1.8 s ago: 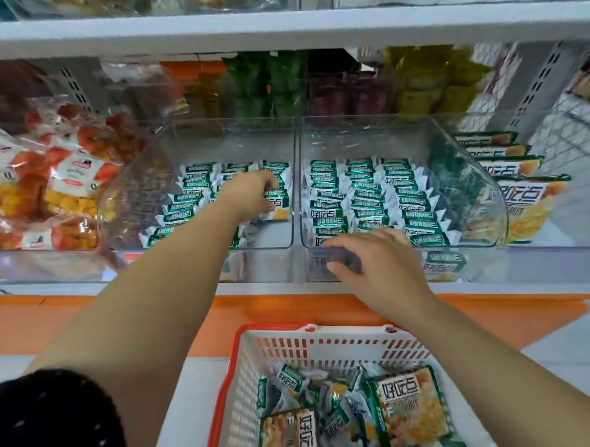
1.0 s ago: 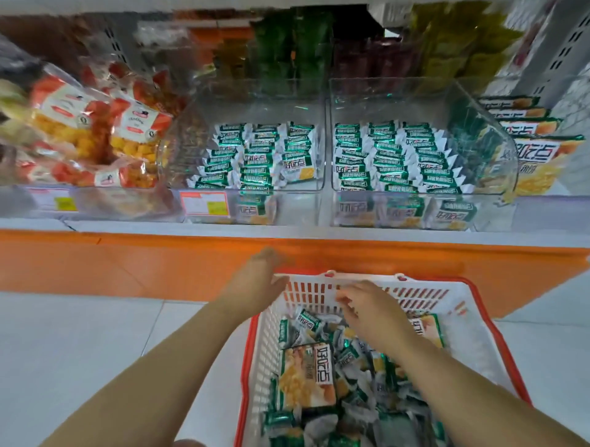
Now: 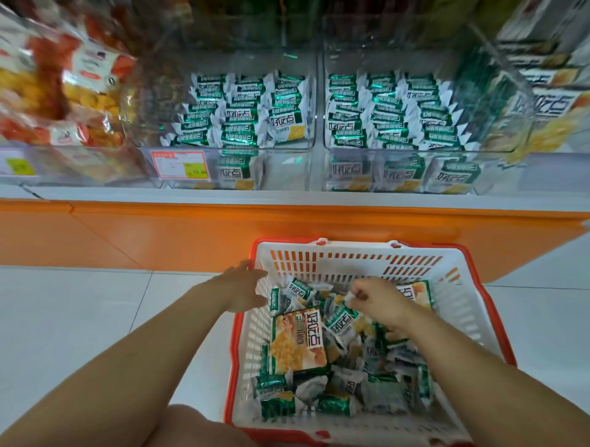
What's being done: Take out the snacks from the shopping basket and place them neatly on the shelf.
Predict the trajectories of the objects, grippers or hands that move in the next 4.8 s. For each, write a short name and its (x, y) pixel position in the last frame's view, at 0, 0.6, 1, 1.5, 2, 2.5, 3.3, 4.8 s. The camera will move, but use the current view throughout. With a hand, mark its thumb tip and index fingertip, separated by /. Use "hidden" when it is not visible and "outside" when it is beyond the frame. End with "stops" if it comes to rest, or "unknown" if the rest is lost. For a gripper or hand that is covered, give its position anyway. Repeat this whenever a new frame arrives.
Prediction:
small green and white snack packet: (345, 323) (291, 154) (287, 111) (290, 133) (286, 134) (286, 134) (286, 134) hidden
small green and white snack packet: (299, 292) (299, 292) (299, 292) (299, 292) (299, 292) (299, 292) (303, 281) (281, 114)
left hand: (269, 296)/(268, 265) (287, 150)/(294, 120) (285, 106)/(287, 82) (285, 129)/(285, 121) (279, 153)/(287, 142) (268, 280)/(269, 256) (258, 281)/(270, 266) (277, 112)/(278, 86)
right hand: (345, 300)/(355, 305) (336, 141)/(334, 138) (353, 158)/(348, 145) (351, 156)/(349, 143) (358, 213)/(351, 199) (345, 307)/(340, 302) (304, 288)/(297, 283) (295, 90)/(290, 73)

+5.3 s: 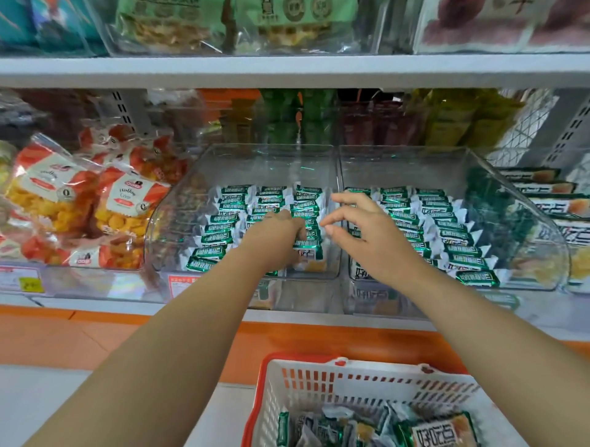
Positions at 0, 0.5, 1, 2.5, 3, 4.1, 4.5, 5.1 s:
small green and white snack packet: hidden hidden hidden (299, 292) (306, 256) (304, 271) stops
left hand: (299, 254)/(302, 236) (303, 238)/(303, 218) (276, 403)/(288, 374) (295, 306)/(293, 273) (303, 260)/(303, 241) (272, 400)/(278, 372) outside/(285, 388) outside/(284, 406)
right hand: (325, 224)/(318, 225) (333, 249)/(323, 232) (361, 411)/(353, 405) (370, 291)/(356, 264) (382, 300)/(364, 272) (382, 416)/(380, 428) outside outside

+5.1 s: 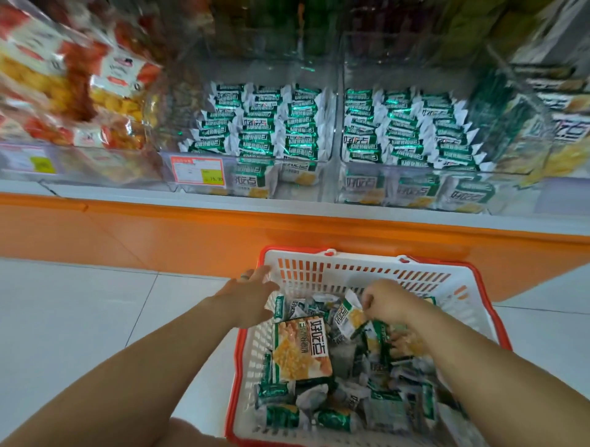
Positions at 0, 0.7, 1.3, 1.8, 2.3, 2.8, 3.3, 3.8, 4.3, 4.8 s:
small green and white snack packet: (349, 315) (280, 114) (301, 169) (296, 180) (296, 180) (296, 180) (296, 180) (296, 180) (296, 180) hidden
small green and white snack packet: hidden hidden hidden hidden hidden hidden (353, 285) (339, 218) (284, 118) (299, 172)
left hand: (273, 311)/(279, 282) (268, 123)/(264, 91) (293, 165)/(297, 151) (302, 138)/(307, 135) (274, 306)/(279, 279) (275, 307)/(279, 280) (347, 289)/(352, 248) (338, 223)/(338, 211) (289, 115)/(292, 90) (318, 150)/(301, 157)
right hand: (362, 315)/(371, 319) (366, 192)/(372, 150) (368, 199)/(365, 158) (378, 208)/(366, 189) (372, 342)/(365, 339) (345, 388)/(353, 384) (345, 285)/(344, 255) (348, 231)/(357, 205) (372, 160)/(383, 117) (372, 175)/(384, 132)

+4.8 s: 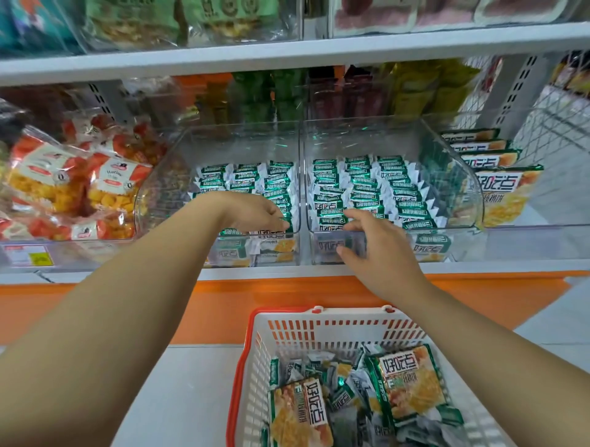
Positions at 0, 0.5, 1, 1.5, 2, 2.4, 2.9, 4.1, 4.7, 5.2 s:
small green and white snack packet: (274, 243) (276, 243) (275, 245) (280, 250) (282, 251) (287, 248) (277, 250) stops
small green and white snack packet: hidden hidden hidden hidden hidden hidden hidden hidden (406, 398) (343, 310)
left hand: (289, 223)/(275, 230) (284, 222)/(273, 230) (279, 227)/(277, 229) (270, 234)/(280, 223) (280, 249)/(275, 248) (289, 250)/(291, 241) (290, 249)/(296, 228) (327, 423)/(315, 391) (340, 415)/(335, 391) (337, 319)/(333, 289)
right hand: (337, 242)/(342, 204) (335, 244)/(340, 207) (337, 245)/(339, 209) (335, 245)/(337, 211) (335, 248)/(336, 215) (335, 250)/(335, 220) (339, 265)/(329, 229) (397, 435)/(400, 366) (411, 406)/(400, 376) (335, 309)/(330, 285)

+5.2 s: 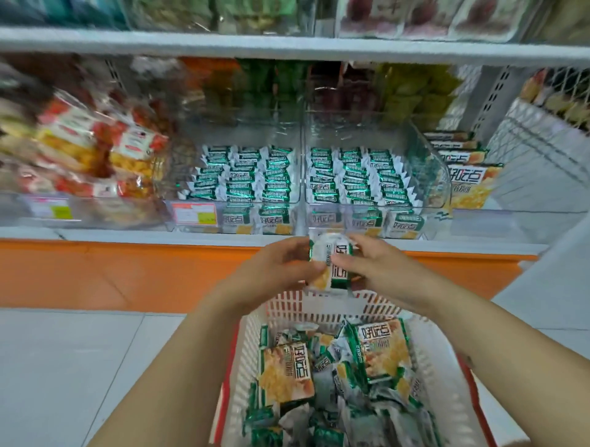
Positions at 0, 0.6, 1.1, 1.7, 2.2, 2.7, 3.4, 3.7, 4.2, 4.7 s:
small green and white snack packet: (331, 262) (220, 141) (218, 137) (217, 135) (217, 135) (217, 135) (217, 135) (217, 135) hidden hidden
small green and white snack packet: hidden hidden hidden hidden (338, 376) (333, 381) (242, 197) (217, 142) stops
left hand: (326, 264)/(324, 246) (170, 189)/(154, 177) (172, 191)/(160, 176) (254, 263)/(256, 248) (310, 386)/(304, 372) (312, 392)/(300, 365) (196, 215)/(182, 201) (185, 204)/(162, 188) (191, 197)/(171, 182) (209, 212)/(181, 195)
right hand: (326, 254)/(322, 240) (225, 140)/(225, 129) (223, 131)/(220, 117) (277, 234)/(268, 231) (363, 359)/(356, 348) (348, 377)/(340, 372) (241, 189)/(247, 166) (219, 138)/(231, 128) (234, 142)/(227, 130) (232, 166)/(218, 151)

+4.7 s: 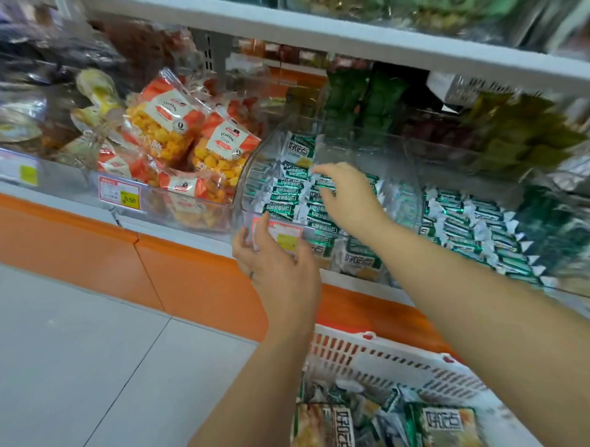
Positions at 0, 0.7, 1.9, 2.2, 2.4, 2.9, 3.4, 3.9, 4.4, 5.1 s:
small green and white snack packet: hidden hidden (411, 351) (373, 278) (333, 217) (294, 156) (295, 157) stops
left hand: (295, 239)/(268, 211) outside/(341, 426) (426, 359)/(418, 332) (380, 266)/(365, 251) (311, 211)/(307, 203) (268, 209)/(263, 195) (269, 214)/(265, 199) (336, 295)/(343, 280) outside outside/(412, 422)
right hand: (325, 186)/(311, 166) outside (417, 314)/(415, 321) (368, 262)/(357, 228) (332, 203)/(328, 179) (303, 148)/(313, 141) (310, 169)/(303, 141) (368, 275)/(356, 269) outside outside/(446, 401)

